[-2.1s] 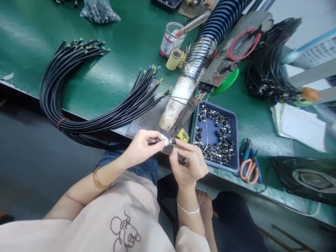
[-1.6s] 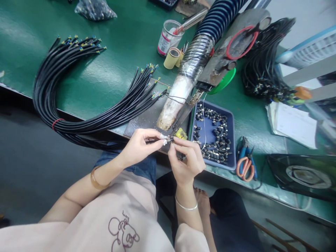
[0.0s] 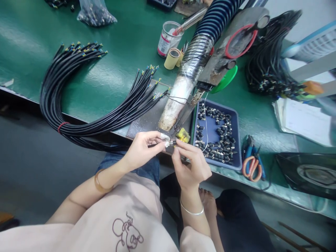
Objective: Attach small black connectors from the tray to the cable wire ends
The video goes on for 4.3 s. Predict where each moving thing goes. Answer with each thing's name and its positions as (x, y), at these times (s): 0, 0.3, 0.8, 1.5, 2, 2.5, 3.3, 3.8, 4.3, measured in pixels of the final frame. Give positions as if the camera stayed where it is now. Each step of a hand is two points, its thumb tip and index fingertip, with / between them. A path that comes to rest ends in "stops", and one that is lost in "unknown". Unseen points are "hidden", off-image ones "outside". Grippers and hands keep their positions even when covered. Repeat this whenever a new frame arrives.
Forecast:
black cable: (108, 149) (108, 149) (107, 148) (108, 148) (108, 148) (109, 147) (94, 150) hidden hidden
black cable: hidden hidden hidden hidden hidden hidden hidden (87, 139) (82, 154)
thin silver solder wire: (206, 123) (206, 123) (206, 123) (206, 123) (206, 123) (206, 123) (227, 128) (239, 131) (239, 131)
left hand: (173, 145)/(170, 144) (170, 141)/(168, 143) (169, 140)/(167, 142) (168, 141)/(166, 144) (168, 140)/(166, 144) (168, 141)/(170, 144) (149, 153)/(150, 157) (138, 96)/(142, 92) (157, 153)/(150, 152)

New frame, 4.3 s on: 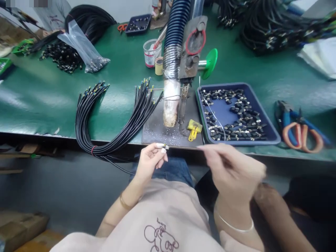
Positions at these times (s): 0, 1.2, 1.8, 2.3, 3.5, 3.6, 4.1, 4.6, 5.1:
black cable: (113, 165) (119, 162) (120, 162) (120, 160) (117, 162) (119, 161) (120, 161) stops
small black connector: hidden hidden hidden hidden (235, 120) (219, 138) (185, 140) (185, 137) (184, 137)
thin silver solder wire: (214, 116) hidden hidden hidden (216, 106) hidden hidden hidden hidden
left hand: (171, 150)/(166, 152) (184, 152)/(179, 166) (183, 157)/(175, 169) (184, 150)/(178, 163) (178, 143)/(171, 144) (180, 143)/(173, 145) (180, 144)/(180, 149) (180, 141)/(177, 147) (180, 139)/(176, 146)
right hand: (203, 148)/(197, 153) (184, 150)/(181, 152) (188, 155)/(184, 158) (186, 150)/(187, 157) (232, 124)/(239, 130) (217, 135)/(225, 141) (188, 142)/(191, 147) (188, 141)/(190, 147) (187, 139)/(189, 145)

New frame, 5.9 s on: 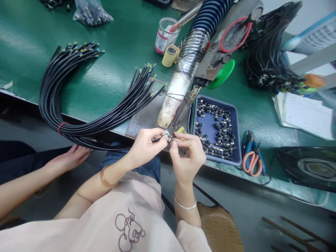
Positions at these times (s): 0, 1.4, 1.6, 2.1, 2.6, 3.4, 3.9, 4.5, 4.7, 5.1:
small black connector: (172, 137) (171, 139) (172, 141) (170, 143) (170, 140) (173, 136) (172, 138) (172, 143) stops
left hand: (167, 138)/(162, 145) (167, 141)/(161, 148) (167, 144)/(161, 150) (167, 145)/(165, 152) (166, 140)/(162, 149) (168, 135)/(164, 144) (167, 138)/(163, 146) (168, 143)/(164, 151) (168, 143)/(162, 152) (167, 147)/(162, 149)

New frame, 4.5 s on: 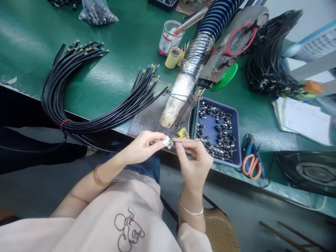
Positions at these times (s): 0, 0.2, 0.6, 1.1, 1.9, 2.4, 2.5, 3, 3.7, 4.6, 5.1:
small black connector: (174, 143) (174, 144) (175, 143) (173, 145) (184, 155) (175, 136) (175, 136) (175, 136) (175, 137) (176, 150) (173, 151)
left hand: (170, 143)/(166, 151) (171, 143)/(164, 151) (170, 147)/(164, 149) (166, 144)/(163, 152) (169, 140)/(165, 145) (168, 137)/(167, 143) (169, 137)/(168, 143) (169, 138)/(168, 142) (171, 137)/(171, 141) (167, 151)/(167, 155) (167, 150)/(162, 157)
right hand: (176, 143)/(177, 148) (176, 142)/(177, 146) (177, 143)/(178, 146) (173, 146)/(172, 149) (196, 156)/(200, 154) (174, 143)/(173, 144) (174, 142)/(174, 144) (174, 140)/(173, 142) (173, 143)/(173, 147) (175, 150)/(172, 150) (176, 153)/(170, 145)

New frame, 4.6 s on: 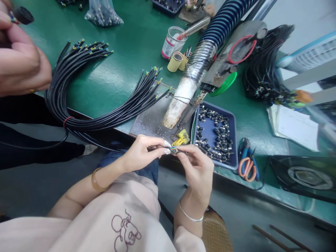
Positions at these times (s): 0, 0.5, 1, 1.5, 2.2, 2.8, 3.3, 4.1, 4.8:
small black connector: (177, 150) (174, 151) (171, 150) (175, 155) (176, 151) (176, 147) (176, 143) (177, 136) (175, 138)
left hand: (169, 150)/(168, 155) (169, 150)/(164, 156) (168, 147)/(165, 152) (170, 154)/(169, 158) (170, 153)/(168, 155) (169, 148)/(167, 152) (170, 144)/(167, 148) (171, 138)/(170, 142) (170, 141)/(168, 145)
right hand: (176, 150)/(174, 150) (177, 153)/(172, 145) (176, 156)/(171, 147) (176, 153)/(170, 148) (183, 153)/(179, 146) (175, 149)/(173, 146) (179, 149)/(180, 151) (176, 143)/(176, 150) (175, 146)/(175, 153)

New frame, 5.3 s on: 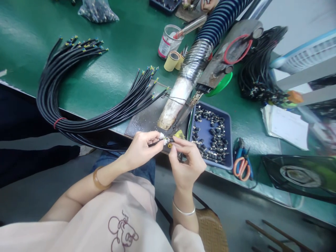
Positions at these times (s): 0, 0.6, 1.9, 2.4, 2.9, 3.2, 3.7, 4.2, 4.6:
small black connector: (171, 139) (171, 139) (171, 139) (174, 149) (173, 147) (170, 139) (174, 138) stops
left hand: (164, 141)/(159, 148) (163, 139)/(158, 146) (165, 139)/(158, 145) (165, 149)/(164, 154) (162, 144)/(166, 149) (160, 139)/(163, 142) (162, 137)/(164, 142) stops
right hand: (172, 145)/(172, 151) (171, 145)/(171, 151) (170, 147)/(168, 153) (177, 146)/(172, 151) (176, 146)/(172, 147) (193, 151)/(199, 145) (173, 144)/(174, 148) (172, 143)/(172, 146) (171, 142)/(171, 144)

